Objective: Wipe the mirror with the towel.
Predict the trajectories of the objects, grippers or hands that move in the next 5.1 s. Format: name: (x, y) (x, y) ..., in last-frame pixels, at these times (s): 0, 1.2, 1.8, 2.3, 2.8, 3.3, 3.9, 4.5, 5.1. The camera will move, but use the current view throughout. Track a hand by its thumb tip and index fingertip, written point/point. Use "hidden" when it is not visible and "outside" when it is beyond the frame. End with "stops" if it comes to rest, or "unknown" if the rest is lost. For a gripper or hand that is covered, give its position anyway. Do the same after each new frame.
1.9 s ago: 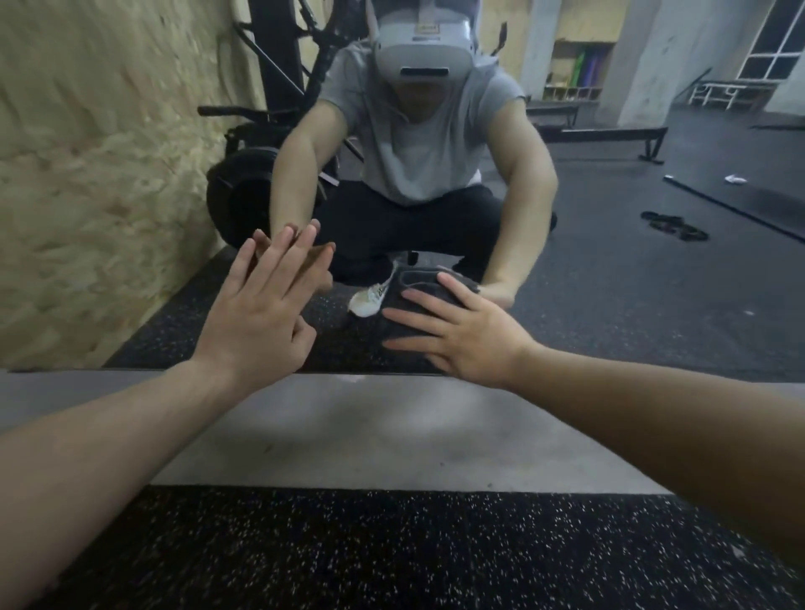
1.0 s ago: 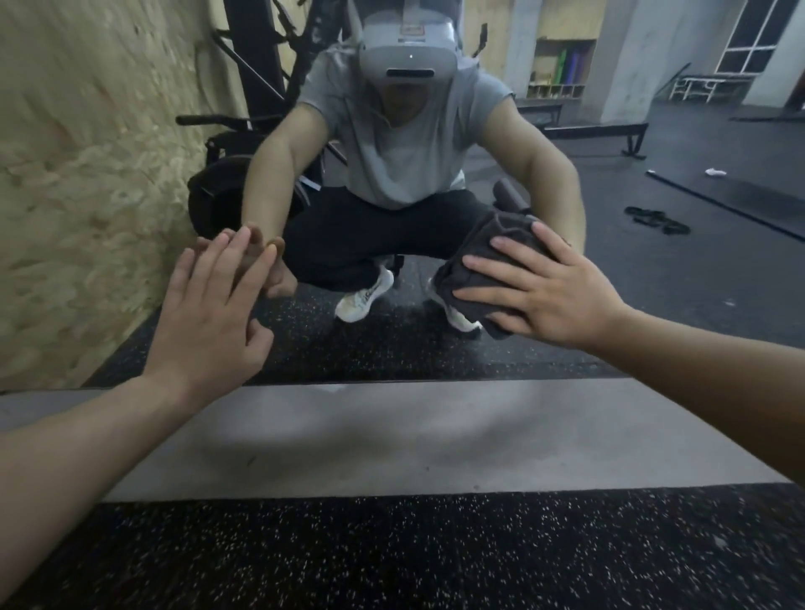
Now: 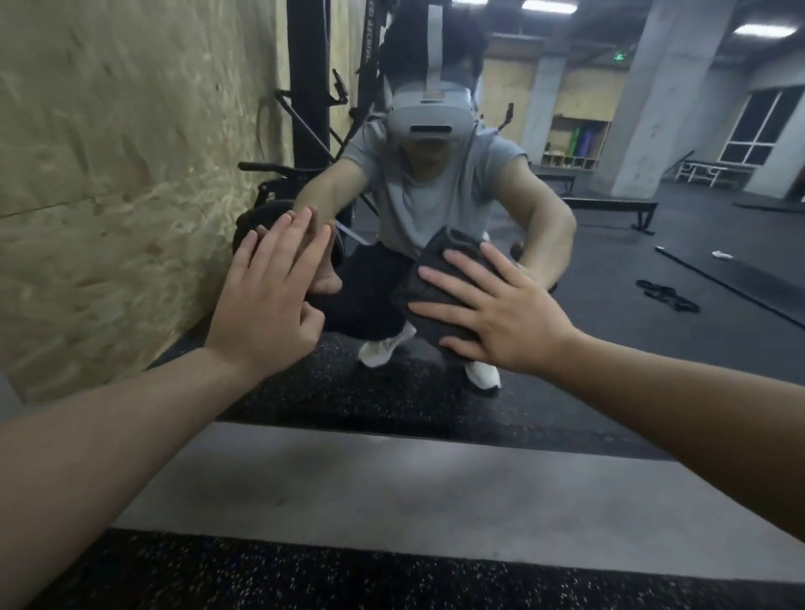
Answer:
dark gray towel: (450, 284) (595, 116) outside outside outside outside outside outside outside
left hand: (302, 305)/(319, 224) (375, 151)/(397, 43) (335, 16)/outside (288, 44)/outside outside outside outside outside outside
right hand: (441, 330)/(414, 290) (560, 164)/(556, 100) outside (344, 51)/outside outside outside outside outside outside

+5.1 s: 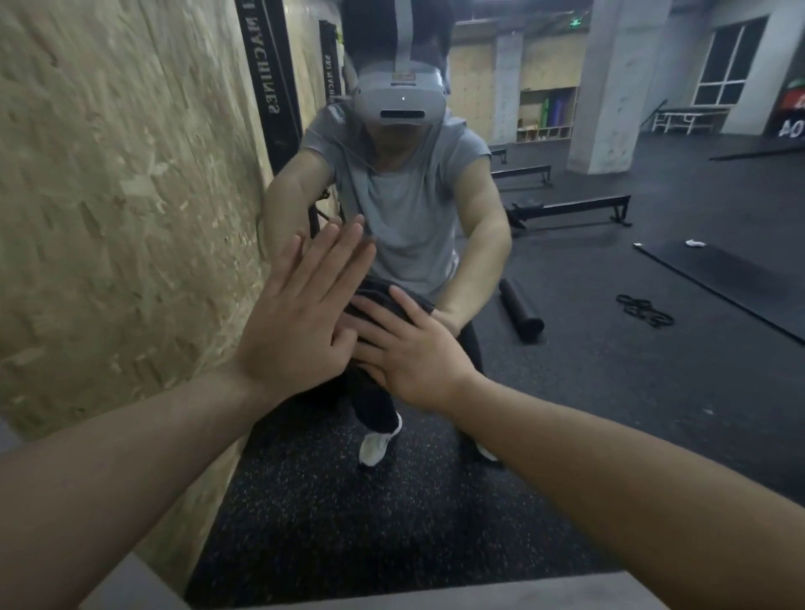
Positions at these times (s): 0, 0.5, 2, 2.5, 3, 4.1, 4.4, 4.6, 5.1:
dark gray towel: (390, 312) (708, 186) (720, 161) (522, 64) (391, 68) outside outside outside outside
left hand: (336, 314)/(360, 236) (484, 229)/(494, 144) (457, 149)/(460, 48) (348, 95)/outside (325, 64)/outside outside outside outside outside
right hand: (366, 350)/(339, 317) (657, 215)/(674, 156) (670, 181)/(687, 120) (461, 97)/(476, 19) (370, 126)/(336, 74) outside (327, 27)/outside outside outside

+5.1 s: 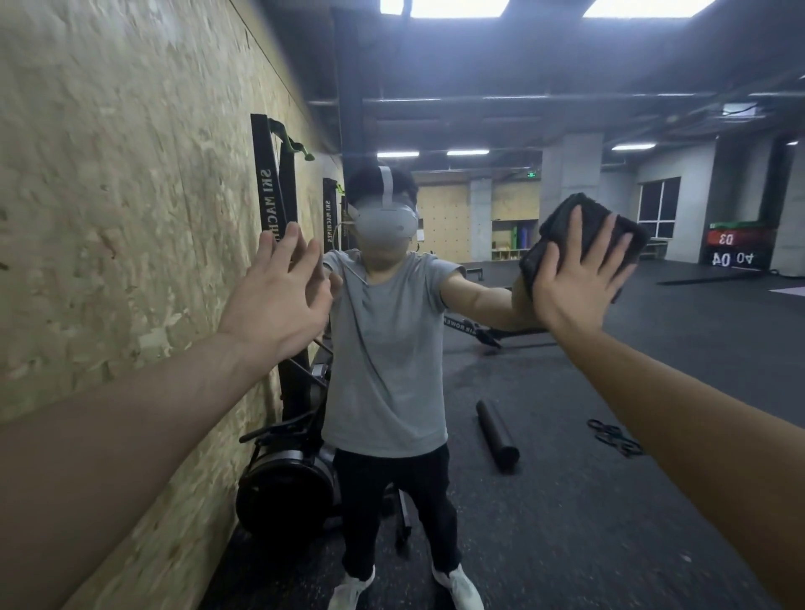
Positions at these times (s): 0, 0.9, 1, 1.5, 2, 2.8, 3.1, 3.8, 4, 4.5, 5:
dark gray towel: (581, 245) (495, 239) (551, 230) (593, 159) (337, 171) (621, 133) (519, 94) (525, 97) (652, 97) (625, 67) (333, 81)
left hand: (326, 278)/(311, 234) (326, 275)/(314, 234) (336, 269)/(323, 221) (365, 194)/(348, 146) (280, 200)/(268, 137) (368, 139)/(347, 91) (364, 133)/(342, 71) (436, 114)/(432, 64) (481, 115)/(482, 73) (410, 121)/(397, 49) (278, 90)/(257, 32)
right hand: (554, 248)/(579, 211) (465, 261)/(470, 216) (517, 244)/(528, 200) (553, 157)/(596, 114) (311, 218)/(300, 170) (590, 127)/(626, 83) (483, 98)/(511, 45) (500, 117)/(497, 70) (624, 103)/(637, 55) (600, 54)/(638, 6) (291, 117)/(284, 65)

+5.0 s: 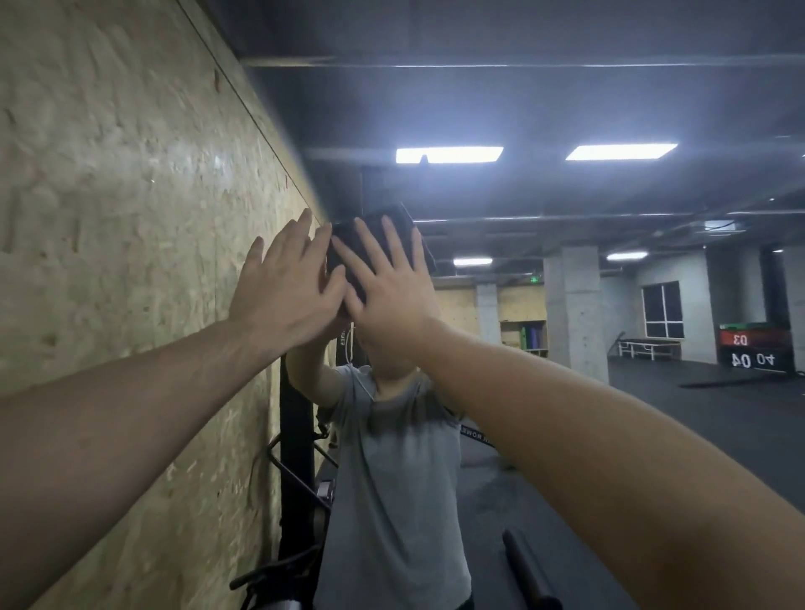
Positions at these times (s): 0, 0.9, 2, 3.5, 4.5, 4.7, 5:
dark gray towel: (380, 252) (703, 231) (446, 172) (403, 138) (659, 122) (522, 104) (349, 130)
left hand: (336, 266)/(321, 220) (510, 256)/(498, 207) (365, 209)/(351, 166) (352, 161)/(339, 119) (478, 181)/(473, 135) (431, 163)/(422, 114) (335, 153)/(317, 113)
right hand: (342, 282)/(338, 240) (677, 216)/(713, 189) (408, 189)/(415, 145) (370, 151)/(360, 118) (630, 115)/(649, 79) (489, 106)/(499, 66) (317, 170)/(311, 108)

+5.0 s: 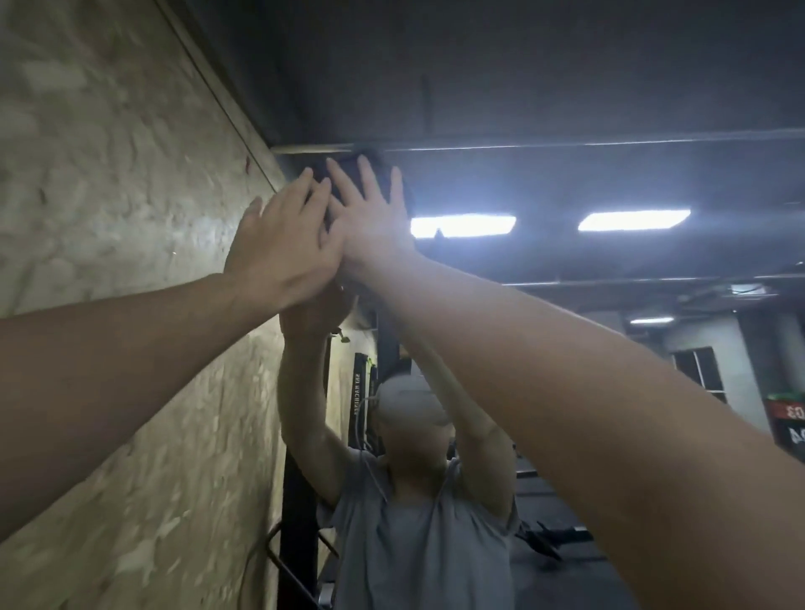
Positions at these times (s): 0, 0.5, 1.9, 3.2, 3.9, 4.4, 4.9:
dark gray towel: (355, 196) (551, 191) (368, 243) (282, 208) (363, 223) (219, 217) (257, 324)
left hand: (336, 218)/(320, 179) (400, 253)/(388, 206) (216, 297)/(212, 259) (175, 298)/(187, 262) (194, 284)/(201, 241) (129, 261)/(138, 216) (148, 308)/(167, 297)
right hand: (319, 237)/(315, 176) (511, 198)/(521, 159) (337, 261)/(330, 223) (237, 214)/(262, 170) (326, 226)/(339, 182) (176, 232)/(185, 190) (234, 364)/(222, 321)

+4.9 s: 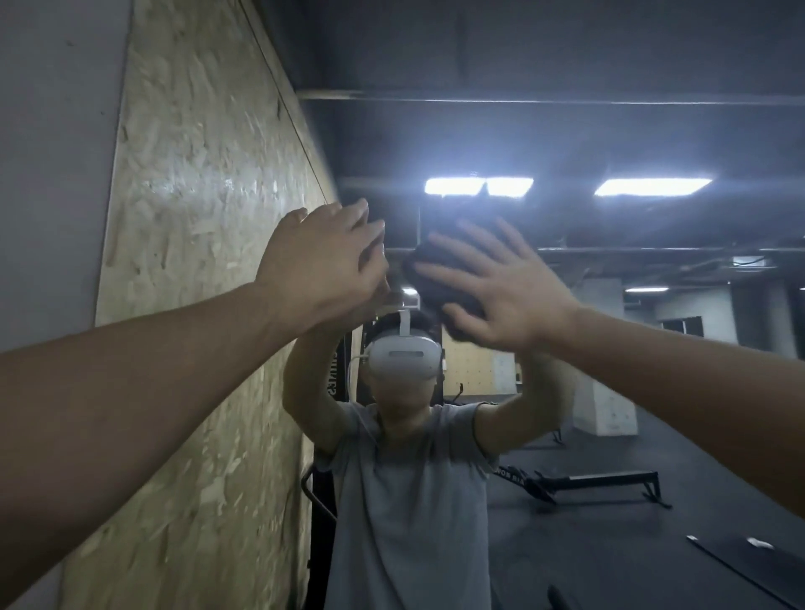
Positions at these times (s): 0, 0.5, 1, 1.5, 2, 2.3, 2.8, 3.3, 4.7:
dark gray towel: (463, 268) (472, 211) (442, 436) (529, 286) (637, 276) (516, 243) (435, 539) (434, 328) (410, 168)
left hand: (374, 249)/(368, 239) (377, 272)/(367, 229) (367, 379)/(370, 332) (398, 378)/(403, 333) (433, 356)/(437, 313) (390, 360)/(393, 310) (355, 453)/(364, 402) (267, 454)/(277, 390) (223, 269)/(227, 212)
right hand: (445, 305)/(419, 265) (432, 232)/(431, 184) (435, 489)/(398, 445) (496, 305)/(486, 258) (603, 275)/(609, 225) (476, 265)/(470, 218) (429, 595)/(385, 548) (392, 347)/(402, 290) (368, 170)/(388, 125)

